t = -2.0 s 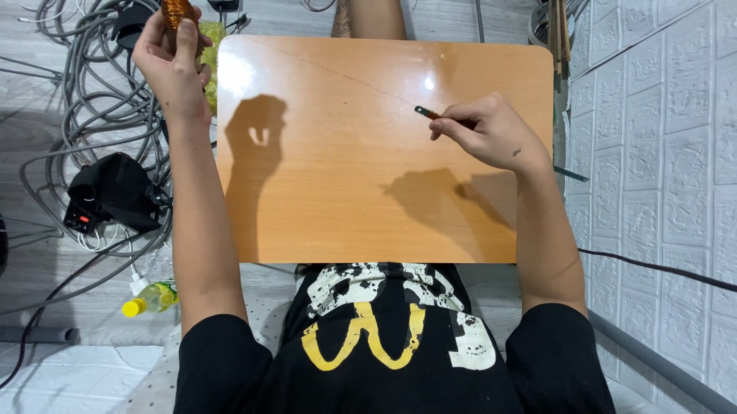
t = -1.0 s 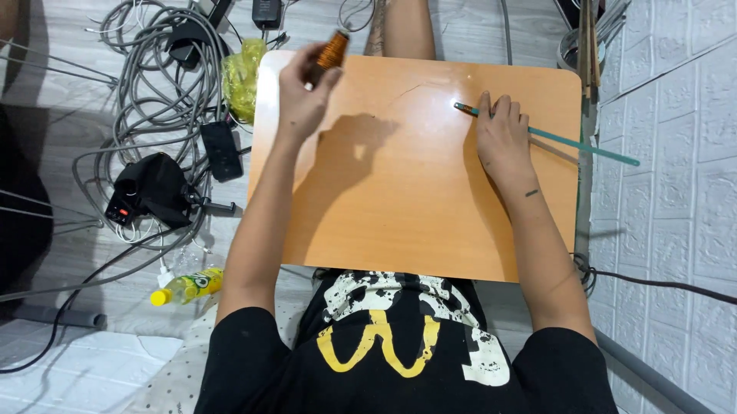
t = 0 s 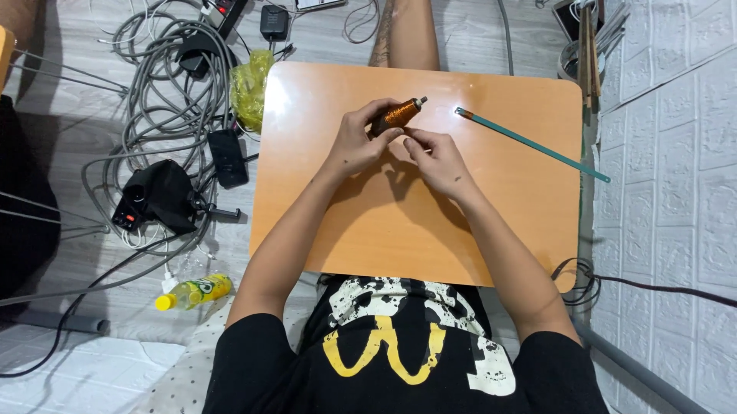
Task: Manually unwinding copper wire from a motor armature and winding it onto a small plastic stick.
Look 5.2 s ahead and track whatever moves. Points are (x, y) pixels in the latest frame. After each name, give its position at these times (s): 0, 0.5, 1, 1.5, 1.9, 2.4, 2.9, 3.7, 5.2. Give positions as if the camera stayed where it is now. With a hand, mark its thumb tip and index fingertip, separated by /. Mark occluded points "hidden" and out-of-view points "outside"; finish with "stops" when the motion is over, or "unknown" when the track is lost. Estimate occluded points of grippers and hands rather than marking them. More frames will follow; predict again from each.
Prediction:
copper-wound motor armature: (396, 116) (395, 120) (414, 149) (430, 175) (409, 131) (397, 128) (423, 159) (418, 141) (409, 131)
thin teal stick: (532, 144) (532, 144) (532, 144) (532, 144) (532, 144) (517, 155) (528, 153) (524, 154) (512, 154)
left hand: (403, 128)/(402, 102) (392, 136)/(392, 105) (404, 160)/(410, 136) (425, 181)/(430, 157) (405, 146)/(408, 116) (390, 143)/(392, 115) (407, 173)/(417, 143) (413, 151)/(416, 126) (400, 144)/(406, 114)
right hand: (409, 143)/(401, 131) (413, 144)/(408, 143) (430, 138)/(419, 140) (444, 127)/(435, 130) (421, 156)/(425, 155) (414, 151)/(409, 150) (444, 130)/(432, 132) (429, 149)/(429, 146) (412, 144)/(417, 147)

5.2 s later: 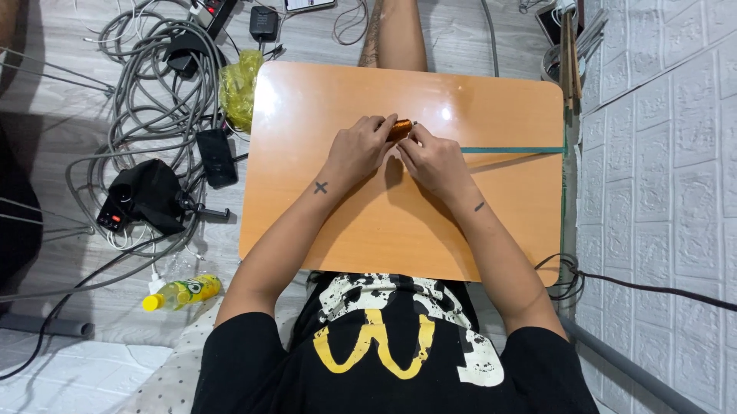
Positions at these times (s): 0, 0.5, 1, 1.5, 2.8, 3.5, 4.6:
copper-wound motor armature: (397, 130) (409, 150) (418, 166) (414, 161) (397, 133) (388, 113) (364, 86)
thin teal stick: (497, 151) (496, 130) (488, 135) (487, 145) (508, 201) (471, 195) (441, 198)
left hand: (389, 142)/(394, 113) (394, 164)/(407, 127) (415, 163)/(421, 153) (408, 161)/(415, 142) (406, 147)/(398, 119) (399, 124)/(390, 100) (371, 102)/(364, 87)
right hand: (401, 142)/(405, 145) (418, 133)/(418, 137) (417, 133)/(415, 125) (415, 139)/(408, 130) (428, 134)/(413, 121) (438, 112)/(429, 114) (442, 105)/(428, 108)

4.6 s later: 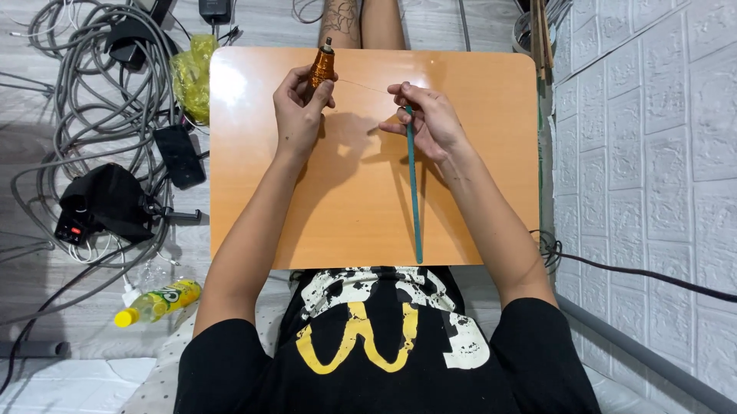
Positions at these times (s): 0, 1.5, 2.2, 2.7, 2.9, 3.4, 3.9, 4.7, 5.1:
copper-wound motor armature: (322, 69) (293, 66) (295, 68) (291, 67) (291, 68) (290, 68) (265, 56) (214, 38) (208, 37)
thin teal stick: (413, 182) (433, 176) (424, 173) (429, 176) (423, 172) (451, 178) (447, 177) (515, 188) (433, 112)
left hand: (331, 86)/(323, 71) (304, 76)/(296, 64) (307, 76)/(295, 64) (305, 75)/(291, 63) (303, 76)/(291, 63) (305, 76)/(287, 62) (278, 61)/(260, 50) (233, 35)/(212, 24) (227, 35)/(205, 25)
right hand: (407, 85)/(393, 89) (414, 88)/(406, 98) (430, 77)/(422, 83) (433, 79)/(424, 81) (431, 78)/(421, 81) (420, 93)/(416, 89) (406, 105)/(398, 101) (391, 133)/(382, 122) (414, 101)/(408, 91)

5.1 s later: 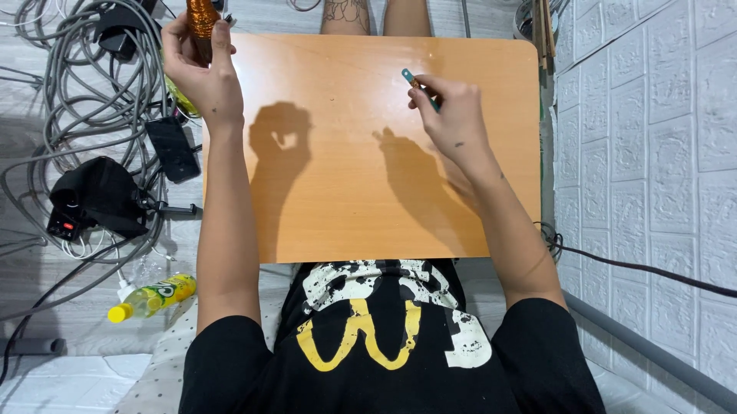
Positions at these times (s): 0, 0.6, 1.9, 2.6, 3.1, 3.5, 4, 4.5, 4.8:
copper-wound motor armature: (201, 23) (199, 25) (200, 28) (199, 32) (202, 37) (200, 39) stops
thin teal stick: (435, 103) (512, 154) (527, 170) hidden hidden (519, 105) (526, 112) (533, 119) (538, 124)
left hand: (222, 22)/(198, 11) (219, 25)/(199, 16) (218, 30)/(198, 22) (219, 36)/(196, 29) (219, 41)/(203, 37) (217, 43)/(204, 38) stops
right hand: (415, 92)/(409, 82) (421, 109)/(419, 103) (460, 64)/(456, 61) (466, 25)/(474, 7) outside/(491, 29) (496, 2)/(486, 26) (476, 24)/(492, 44) (484, 21)/(488, 19) outside/(496, 17)

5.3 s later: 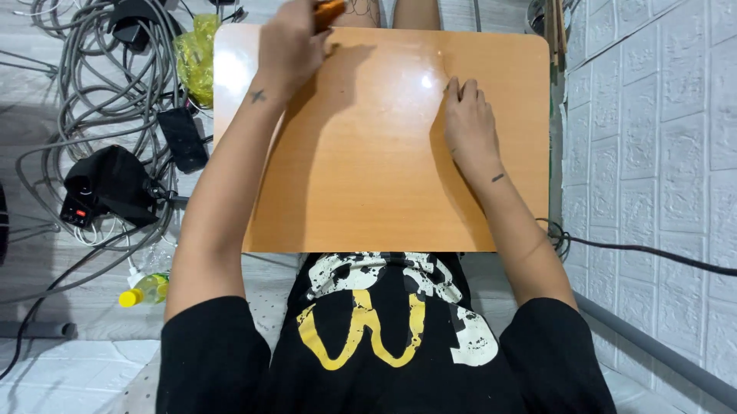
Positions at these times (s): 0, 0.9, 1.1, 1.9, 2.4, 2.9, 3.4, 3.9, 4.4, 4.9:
copper-wound motor armature: (326, 14) (391, 4) (403, 2) (397, 14) (386, 2) (373, 67) (375, 82) (367, 73) (389, 100) (405, 121)
thin teal stick: (527, 135) (493, 159) stops
right hand: (458, 106)/(458, 80) (261, 320)/(221, 274) (250, 164)/(268, 135) unknown

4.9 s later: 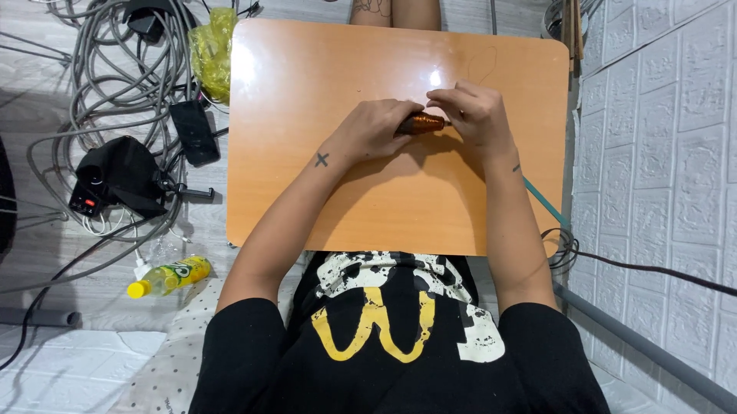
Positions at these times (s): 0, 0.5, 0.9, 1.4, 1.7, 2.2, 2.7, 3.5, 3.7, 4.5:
copper-wound motor armature: (421, 123) (402, 97) (398, 101) (418, 130) (424, 136) (384, 78) (392, 94) (418, 121) (403, 94) (382, 75)
thin teal stick: (529, 186) (529, 186) (529, 186) (529, 186) (529, 186) (529, 186) (529, 186) (502, 139) (504, 166) (484, 150)
left hand: (407, 139)/(418, 108) (399, 115)/(408, 83) (391, 115)/(397, 83) (406, 144)/(424, 95) (417, 146)/(431, 118) (381, 98)/(382, 65) (389, 113)/(391, 76) (408, 132)/(418, 99) (401, 110)/(402, 75) (381, 95)/(373, 59)
right hand: (432, 92)/(427, 98) (422, 114)/(423, 113) (409, 116)/(407, 115) (430, 96)/(422, 101) (426, 106)/(417, 101) (409, 121)/(400, 117) (407, 115)/(395, 114) (418, 105)/(414, 98) (417, 108)/(412, 107) (413, 104)/(417, 107)

